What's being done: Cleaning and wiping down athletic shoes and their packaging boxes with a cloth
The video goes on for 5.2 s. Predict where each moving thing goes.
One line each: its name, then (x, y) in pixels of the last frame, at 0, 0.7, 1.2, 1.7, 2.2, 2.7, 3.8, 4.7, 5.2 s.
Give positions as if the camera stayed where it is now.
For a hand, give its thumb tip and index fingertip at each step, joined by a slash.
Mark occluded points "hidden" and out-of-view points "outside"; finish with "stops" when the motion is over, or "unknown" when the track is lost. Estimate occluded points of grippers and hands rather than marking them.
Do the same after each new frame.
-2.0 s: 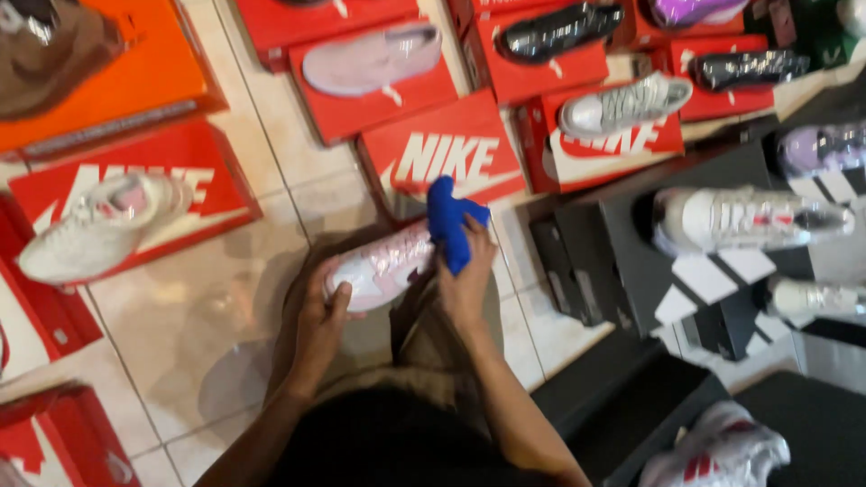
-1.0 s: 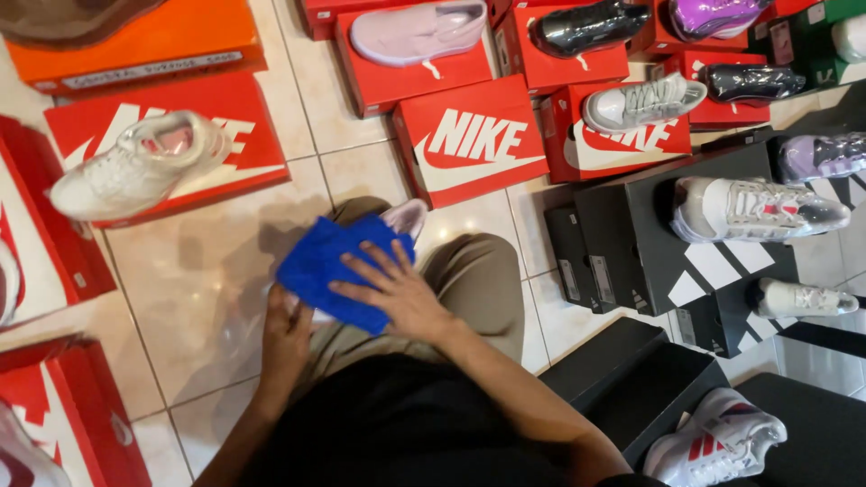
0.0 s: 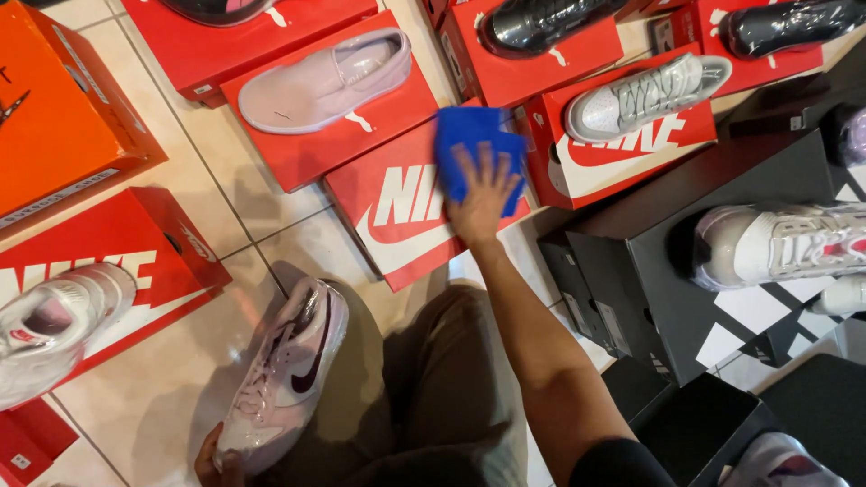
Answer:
blue cloth: (478, 156) (527, 180) (496, 170) (486, 224) (496, 234) (521, 259) (210, 420) (239, 442) (308, 330)
pale pink Nike sneaker: (284, 376) (350, 309) (404, 221) (410, 225) (413, 231) (436, 240) outside outside (155, 478)
red Nike shoebox: (417, 200) (417, 200) (417, 200) (421, 201) (419, 213) (431, 231) outside outside (176, 459)
left hand: (231, 451)/(224, 420) (296, 380)/(285, 351) (365, 268)/(338, 248) (344, 241)/(328, 231) (359, 245)/(347, 240) (380, 249)/(363, 242) outside outside outside
right hand: (441, 195)/(446, 155) (540, 196)/(555, 173) (483, 186)/(508, 155) (463, 225)/(488, 210) (471, 232)/(485, 225) (497, 249)/(514, 251) (215, 453)/(204, 409) (245, 467)/(236, 417) (305, 350)/(304, 324)

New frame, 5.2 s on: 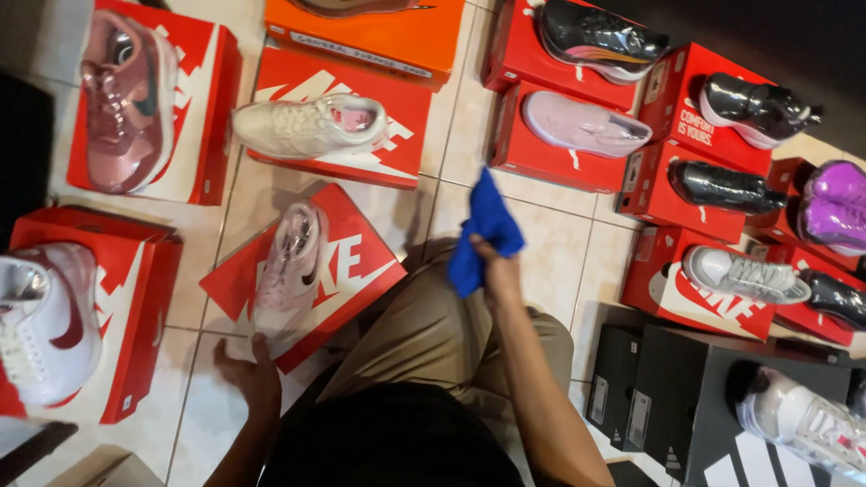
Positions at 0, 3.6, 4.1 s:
lilac slip-on shoe: (586, 124) (508, 258) (508, 254)
left hand: (259, 340)/(226, 341) (427, 260)/(430, 236) (425, 254)/(433, 230)
right hand: (476, 244)/(480, 229) (478, 258)/(483, 231) (462, 273)/(471, 225)

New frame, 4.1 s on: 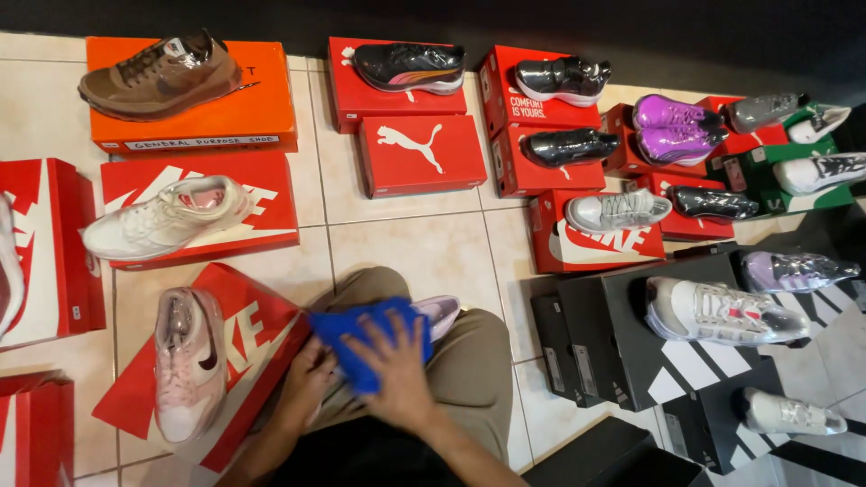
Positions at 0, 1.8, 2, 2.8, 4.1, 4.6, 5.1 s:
blue cloth: (368, 341) (376, 151) (447, 128) (459, 178) (474, 251) (457, 258) (449, 257)
lilac slip-on shoe: (413, 329) hidden (389, 258) (408, 129) (363, 176) stops
small red Puma shoebox: (421, 153) (421, 153) (421, 153) (384, 169) (361, 170) stops
black Puma sneaker with orange-pink stripe: (407, 66) (407, 66) (407, 66) (407, 66) (407, 66) (392, 93) (388, 95)
large red Puma shoebox: (396, 84) (396, 84) (396, 84) (396, 84) (364, 39) (391, 52) (394, 97)
right hand: (365, 375)/(355, 328) (375, 185)/(367, 156) (430, 157)/(434, 123) (443, 173)/(449, 186) (496, 247)/(477, 258) (470, 259)/(466, 268) (463, 253)/(457, 268)

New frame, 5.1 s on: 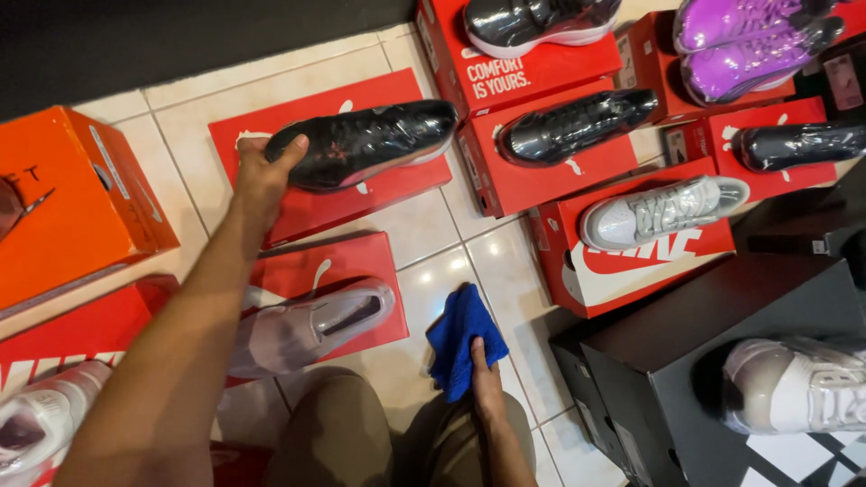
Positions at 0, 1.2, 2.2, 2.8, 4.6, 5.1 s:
blue cloth: (463, 340) outside (418, 468) outside (449, 120) (458, 141)
black Puma sneaker with orange-pink stripe: (360, 143) outside outside (394, 458) (324, 412) (360, 136)
large red Puma shoebox: (332, 160) (332, 160) (332, 160) (332, 160) (332, 160) (339, 125)
left hand: (296, 144)/(280, 150) outside/(315, 463) (260, 486)/(313, 453) (274, 461)/(295, 433) (168, 393)/(217, 352) (269, 153)/(267, 135)
right hand: (479, 343)/(474, 344) outside outside/(406, 478) outside (429, 156)/(431, 116) (443, 158)/(464, 126)

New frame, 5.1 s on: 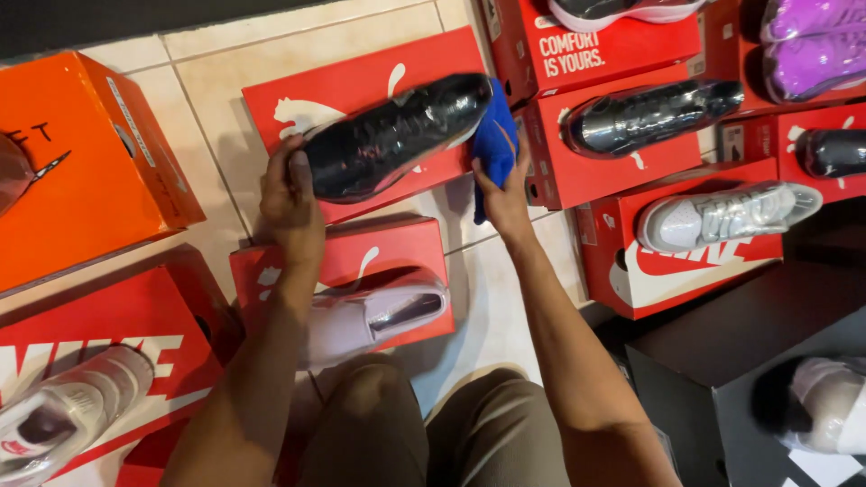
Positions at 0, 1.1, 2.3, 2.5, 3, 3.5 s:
blue cloth: (494, 146) outside outside outside outside (577, 456)
black Puma sneaker with orange-pink stripe: (390, 138) (301, 93) stops
large red Puma shoebox: (365, 124) (294, 114) stops
left hand: (300, 158)/(297, 137) outside (497, 484)/(492, 467) (563, 475)/(566, 453) (626, 426)/(614, 391) (633, 338)/(581, 303)
right hand: (477, 164)/(500, 130) outside outside outside (702, 476)/(668, 477) (606, 423)/(595, 418)

